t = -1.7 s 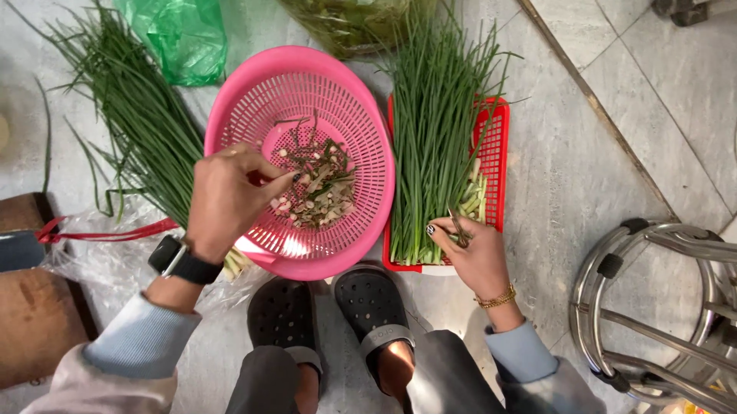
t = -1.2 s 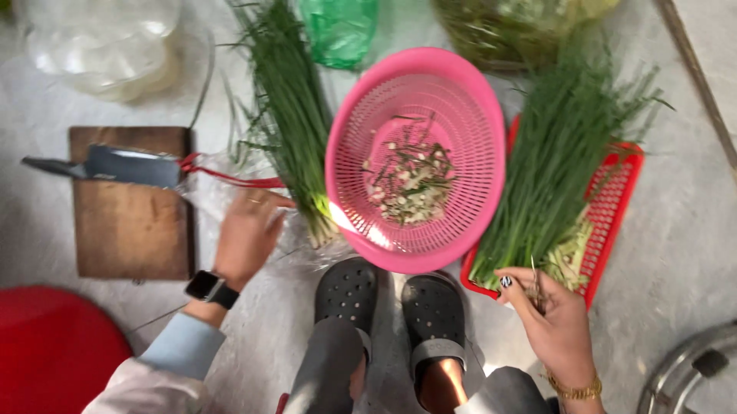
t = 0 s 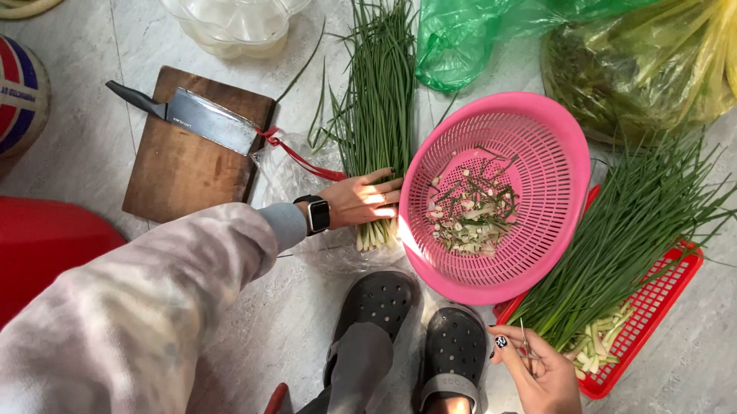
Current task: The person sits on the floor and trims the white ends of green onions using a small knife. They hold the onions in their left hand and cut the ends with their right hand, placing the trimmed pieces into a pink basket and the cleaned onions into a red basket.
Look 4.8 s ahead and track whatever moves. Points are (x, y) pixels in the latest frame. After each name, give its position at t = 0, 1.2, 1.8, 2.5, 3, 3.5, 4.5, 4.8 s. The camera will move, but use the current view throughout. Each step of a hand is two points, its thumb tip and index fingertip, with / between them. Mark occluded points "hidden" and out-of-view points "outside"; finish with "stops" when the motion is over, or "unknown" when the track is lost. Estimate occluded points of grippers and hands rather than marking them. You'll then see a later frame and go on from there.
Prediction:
small knife with orange handle: (527, 351) (518, 354) (508, 351) (577, 333) (558, 331) (547, 326) (539, 315) (551, 306)
single green onion: hidden hidden (310, 117) (461, 285) (472, 284) (469, 289) (454, 293) (458, 284)
bunch of green onions with white bulbs: (380, 121) (322, 137) (334, 137) stops
left hand: (389, 206)/(407, 208) (382, 175)/(396, 159) (351, 172)/(364, 157) (528, 311)/(528, 284) (537, 293)/(538, 287) (551, 301)/(553, 292) (526, 292)/(530, 294) (518, 287)/(537, 271)
right hand: (502, 344)/(492, 331) (496, 346)/(484, 335) (485, 346)/(474, 333) (524, 310)/(529, 290) (566, 338)/(556, 288) (550, 332)/(548, 290) (546, 322)/(527, 283) (558, 302)/(573, 249)

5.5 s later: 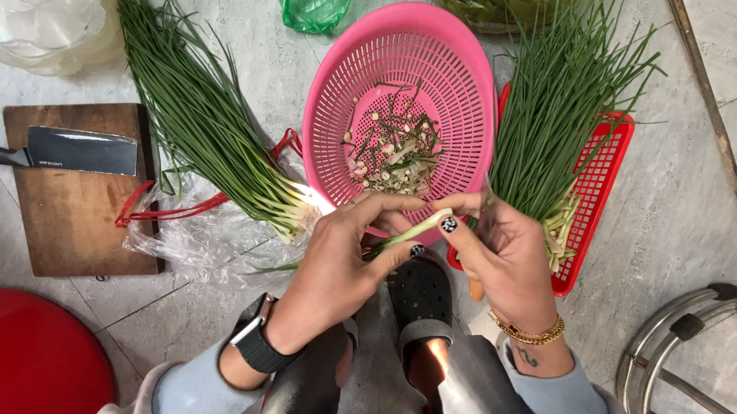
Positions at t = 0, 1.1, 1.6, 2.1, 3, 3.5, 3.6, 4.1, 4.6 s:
small knife with orange handle: (481, 236) (457, 248) (440, 243) (447, 242) (518, 231) (503, 227) (495, 233) (520, 232) (486, 272)
single green onion: (351, 256) (337, 237) (335, 242) (336, 243) (327, 243) (331, 241) (339, 249) (398, 204) (368, 169)
left hand: (418, 247)/(426, 205) (401, 224)/(393, 217) (399, 223)/(390, 221) (400, 227)/(390, 227) (384, 226)/(380, 226) (384, 220)/(386, 225) (397, 228)/(402, 227) (433, 307)/(441, 318) (380, 181)/(403, 171)
right hand: (445, 223)/(434, 209) (455, 252)/(462, 194) (438, 250)/(435, 208) (450, 247)/(443, 206) (531, 201)/(522, 156) (472, 207)/(464, 189) (463, 225)/(453, 176) (501, 219)/(485, 206) (440, 270)/(439, 263)

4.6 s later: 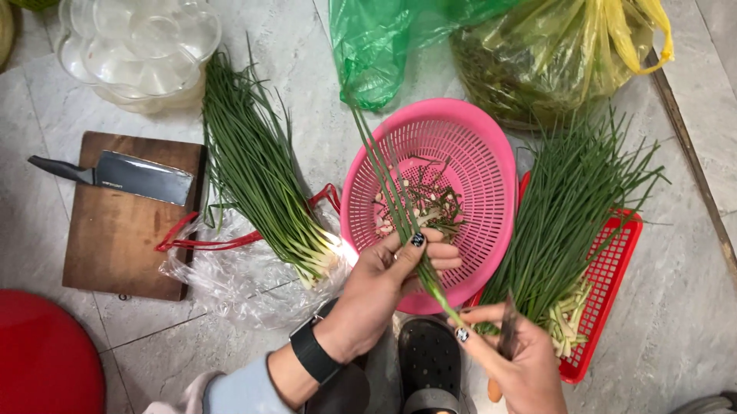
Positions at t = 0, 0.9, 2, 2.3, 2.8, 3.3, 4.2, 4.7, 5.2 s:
small knife with orange handle: (506, 343) (488, 327) (505, 302) (512, 302) (478, 304) (497, 285) (514, 336) (611, 377) outside
single green onion: (405, 230) (389, 213) (376, 297) (370, 307) (376, 317) (324, 264) (398, 218) (480, 228) (561, 293)
left hand: (420, 243)/(439, 236) (399, 219)/(416, 240) (384, 308)/(375, 333) (376, 318)/(368, 344) (384, 327)/(372, 354) (336, 268)/(352, 281) (347, 127)/(359, 143) (446, 173)/(410, 147) (609, 347)/(605, 330)
right hand: (460, 334)/(459, 326) (466, 321)/(452, 261) (488, 268)/(471, 218) (494, 265)/(481, 220) (473, 285)/(443, 246) (470, 277)/(459, 229) (474, 328)/(462, 313) (554, 363)/(556, 351) (633, 394)/(643, 385)

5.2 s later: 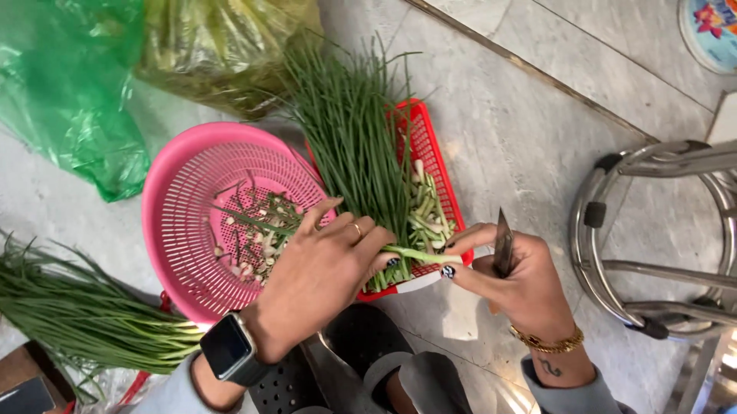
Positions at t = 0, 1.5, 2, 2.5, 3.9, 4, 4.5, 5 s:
small knife with orange handle: (502, 255) (447, 294) (462, 296) (460, 294) (295, 336) (286, 340) (241, 348) (252, 346)
single green onion: (340, 241) (380, 271) (356, 183) hidden hidden hidden hidden hidden
single green onion: hidden hidden hidden hidden (123, 351) (110, 369) (120, 413) (140, 406)
left hand: (393, 259)/(389, 243) (431, 266)/(422, 272) (396, 237)/(411, 229) (397, 294)/(429, 275) (182, 331)/(184, 331) (173, 341)/(171, 349) (180, 367)/(183, 349) (190, 363)/(201, 354)
right hand: (451, 270)/(450, 257) (449, 270)/(436, 257) (471, 259)/(452, 248) (468, 261)/(446, 247) (292, 342)/(280, 324) (286, 346)/(272, 327) (235, 357)/(219, 320) (249, 358)/(236, 321)

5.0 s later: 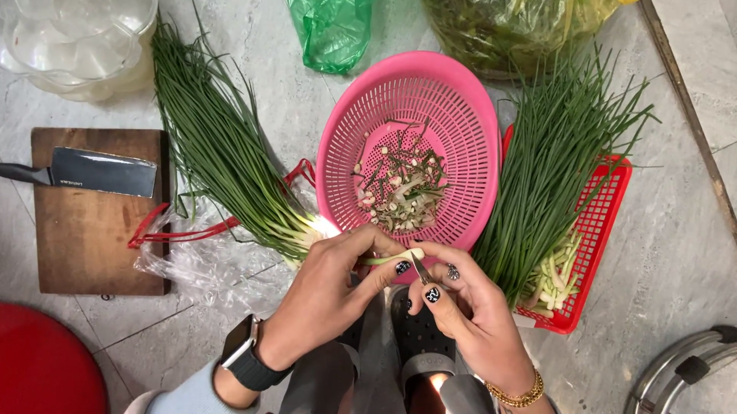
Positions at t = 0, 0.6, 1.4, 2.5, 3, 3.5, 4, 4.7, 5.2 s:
small knife with orange handle: (426, 279) (426, 277) (433, 269) (512, 287) (506, 286) (518, 290) (514, 291) (519, 296) (468, 329)
single green onion: (334, 267) (343, 267) (348, 269) (385, 241) (384, 230) (387, 223) (385, 220) (407, 178) (369, 180)
left hand: (403, 263)/(402, 260) (407, 262)/(404, 261) (407, 264)/(403, 264) (418, 267)/(430, 240) (403, 254)/(411, 240) (422, 259)/(431, 233) (424, 240)/(427, 232) (433, 228)/(453, 215) (367, 129)/(388, 131)
right hand: (426, 289)/(414, 247) (432, 287)/(419, 253) (435, 277)/(425, 256) (488, 275)/(470, 269) (477, 274)/(465, 264) (482, 278)/(477, 272) (475, 275)/(472, 270) (486, 285)/(480, 274) (424, 333)/(425, 324)

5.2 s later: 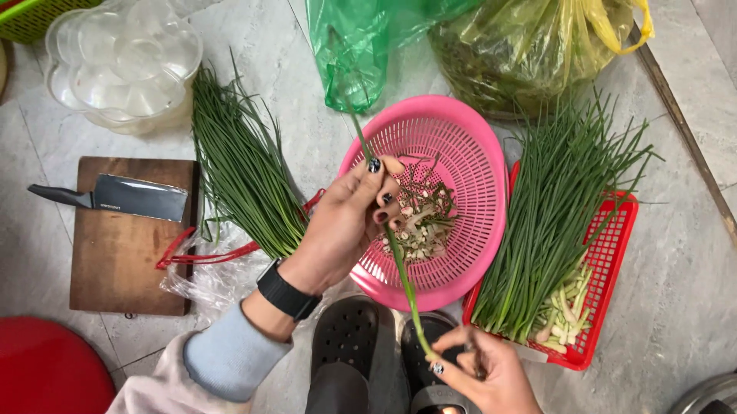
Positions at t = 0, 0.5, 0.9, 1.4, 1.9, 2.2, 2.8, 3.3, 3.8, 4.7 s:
small knife with orange handle: (477, 361) (446, 371) (500, 300) (491, 270) (521, 310) (549, 314) (515, 309) (537, 312) (448, 320) (416, 298)
single green onion: (382, 213) (374, 229) (417, 279) (427, 289) (429, 291) (432, 286) (451, 285) (435, 287) (449, 323) (407, 211)
left hand: (382, 169)/(401, 172) (394, 172)/(411, 187) (443, 261)/(449, 291) (457, 282)/(462, 306) (453, 275)/(481, 284) (452, 275)/(484, 280) (475, 273)/(480, 304) (464, 269)/(466, 297) (461, 235)/(480, 269) (425, 110)/(445, 119)
right hand: (433, 364)/(434, 355) (417, 395)/(412, 346) (502, 297)/(459, 251) (495, 282)/(467, 247) (518, 289)/(472, 250) (549, 286)/(502, 269) (511, 303)/(474, 253) (510, 281)/(487, 234) (433, 336)/(406, 304) (380, 319)/(388, 274)

